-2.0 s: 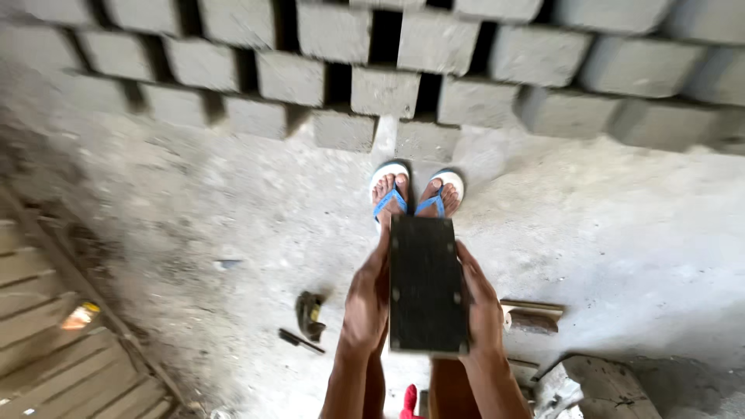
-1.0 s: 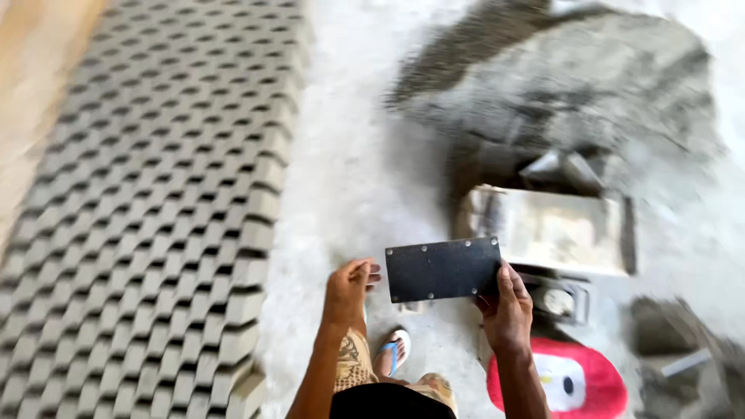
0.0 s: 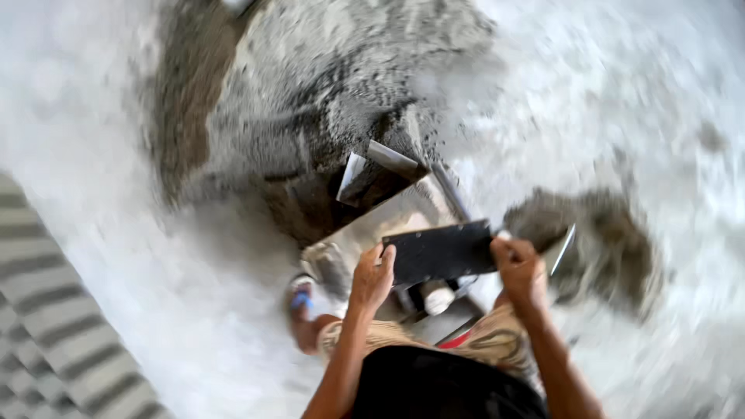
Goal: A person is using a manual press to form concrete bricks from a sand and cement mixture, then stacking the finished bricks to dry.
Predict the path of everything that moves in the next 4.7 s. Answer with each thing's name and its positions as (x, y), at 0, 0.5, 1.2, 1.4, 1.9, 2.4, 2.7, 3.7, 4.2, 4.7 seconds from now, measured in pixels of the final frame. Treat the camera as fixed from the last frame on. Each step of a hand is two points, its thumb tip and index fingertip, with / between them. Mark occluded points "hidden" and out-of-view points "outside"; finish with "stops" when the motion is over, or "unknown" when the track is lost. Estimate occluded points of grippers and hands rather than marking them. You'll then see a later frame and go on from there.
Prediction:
black riveted base plate: (439, 253) (429, 253) (412, 243) (409, 239) (409, 239) (409, 239) (409, 239) (409, 239) hidden hidden
metal brick mold with handles: (436, 297) (436, 297) (436, 297) (436, 297) (431, 289) (438, 297) (442, 287) (405, 236) stops
metal scraper plate: (353, 178) (353, 178) (353, 178) (353, 178) (353, 178) (353, 178) (353, 178) (353, 178) (353, 178) (338, 113)
metal scraper plate: (396, 159) (396, 159) (396, 159) (396, 159) (396, 159) (396, 159) (396, 159) (396, 159) (396, 159) (422, 100)
left hand: (391, 247)/(384, 248) (411, 264)/(399, 266) (390, 254)/(375, 252) (393, 265)/(390, 260) (382, 296)/(383, 300) (396, 310)/(396, 312) (376, 308)/(389, 315) (349, 259)/(356, 263) (333, 189)/(332, 192) (336, 125)/(331, 122)
right hand: (490, 245)/(492, 243) (455, 238)/(457, 231) (436, 225)/(441, 219) (452, 230)/(455, 234) (465, 259)/(462, 253) (473, 261)/(471, 264) (481, 244)/(478, 255) (449, 197)/(444, 202) (411, 159)/(409, 153) (426, 105)/(428, 102)

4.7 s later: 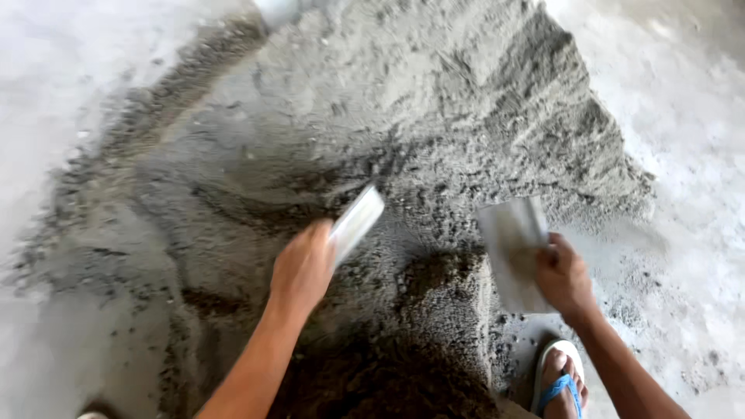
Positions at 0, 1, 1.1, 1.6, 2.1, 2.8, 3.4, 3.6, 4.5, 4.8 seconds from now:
metal scraper plate: (355, 227) (293, 317) (298, 335) (276, 381) outside outside outside outside outside outside
metal scraper plate: (518, 254) (400, 273) (408, 303) (412, 339) outside outside outside outside outside outside
left hand: (341, 248)/(337, 240) (291, 334)/(287, 342) (301, 357)/(299, 365) outside/(273, 396) outside outside outside outside outside outside
right hand: (527, 266)/(529, 260) (407, 293)/(413, 280) (402, 329)/(409, 308) (383, 392)/(402, 352) outside outside outside outside outside outside

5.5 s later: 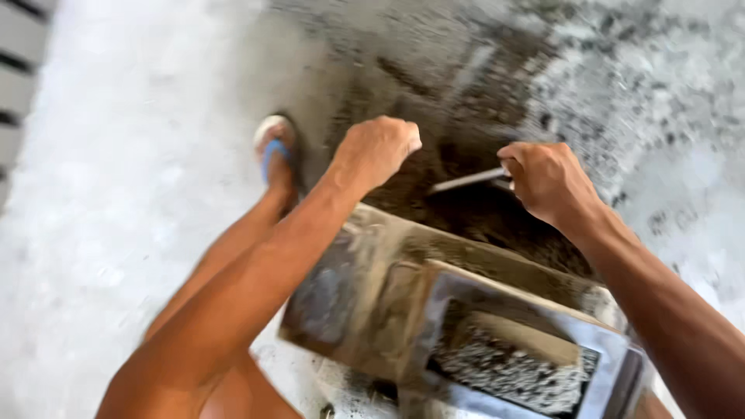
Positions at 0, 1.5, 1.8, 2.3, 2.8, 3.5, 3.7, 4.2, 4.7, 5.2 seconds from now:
metal scraper plate: (471, 182) (550, 185) stops
wooden tamper block: hidden (207, 329) (122, 390) (530, 376) (511, 334) (514, 334) (517, 312) (521, 321) (517, 320) (503, 328)
metal pipe: (676, 407) (676, 407) (676, 407) (676, 407) (640, 373) outside outside outside outside outside
left hand: (413, 150)/(403, 143) (202, 338)/(178, 318) (108, 403)/(91, 377) outside/(574, 350) (570, 406)/(580, 351) (496, 386)/(525, 303) (462, 361)/(498, 291) (463, 371)/(490, 299) (455, 369)/(487, 305) (454, 373)/(483, 304)
right hand: (501, 167)/(500, 161) (155, 311)/(169, 313) (208, 399)/(211, 372) (691, 353)/(689, 334) (618, 347)/(639, 350) outside outside outside outside outside

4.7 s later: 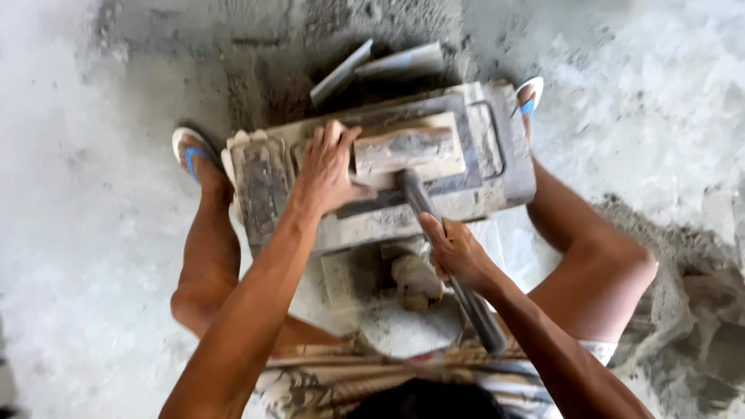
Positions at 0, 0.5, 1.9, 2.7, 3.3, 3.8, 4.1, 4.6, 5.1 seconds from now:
metal scraper plate: (654, 288) (654, 288) (654, 288) (654, 288) (654, 288) (654, 288) (654, 288) (610, 317) (550, 287)
wooden tamper block: (405, 151) (404, 165) (406, 146) (233, 335) (271, 316) stops
metal pipe: (452, 262) (456, 228) (479, 118) (477, 138) (476, 149) (491, 149) stops
left hand: (372, 200)/(358, 138) (372, 202)/(360, 142) (409, 173)/(399, 134) (246, 334)/(220, 328) (313, 230)/(286, 202) (479, 121)/(440, 84) (720, 204)/(718, 178) (720, 266)/(695, 266) (740, 251)/(682, 257)
right hand: (428, 215)/(432, 248) (434, 178)/(440, 180) (453, 154)/(435, 114) (230, 338)/(211, 316) (429, 132)/(436, 106) (569, 163)/(558, 151) (684, 285)/(710, 287) (596, 317)/(606, 325) (558, 272)/(548, 280)

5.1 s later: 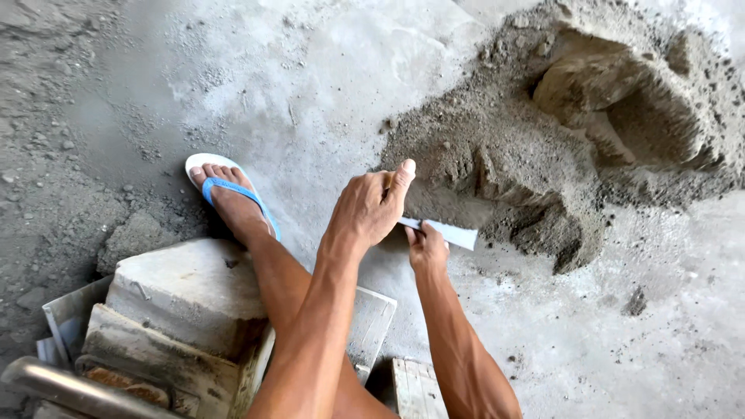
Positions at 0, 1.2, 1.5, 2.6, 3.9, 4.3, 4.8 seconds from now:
metal scraper plate: (440, 233) outside outside outside outside outside outside
left hand: (410, 164)/(393, 214) outside outside outside outside outside outside
right hand: (425, 222)/(432, 230) outside outside outside/(24, 391) outside/(56, 412) outside/(23, 383) outside/(128, 389)

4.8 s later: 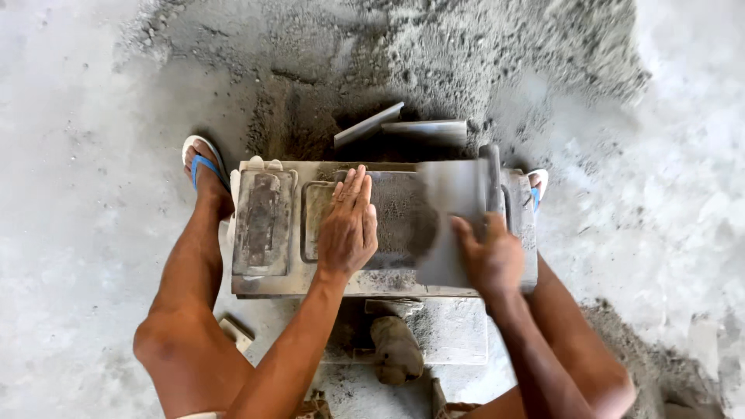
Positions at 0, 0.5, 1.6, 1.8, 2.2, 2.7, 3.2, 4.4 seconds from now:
metal scraper plate: (454, 223) (386, 230) outside outside outside stops
metal pipe: (494, 198) (494, 198) (494, 198) (494, 198) (494, 198) (494, 198) (494, 198) (500, 288)
gray press lid with block handle: (264, 222) (264, 222) (264, 222) (264, 222) (264, 222) (265, 225) (256, 218) (408, 231)
left hand: (371, 206)/(370, 176) (364, 210)/(362, 178) outside outside (630, 281)/(631, 269) (281, 210)/(260, 208) (271, 212)/(240, 212) (446, 256)/(426, 220)
right hand: (469, 226)/(498, 226) (397, 248)/(404, 239) outside outside (651, 290)/(644, 280) (324, 228)/(315, 208) (462, 237)/(463, 216) (521, 289)/(524, 272)

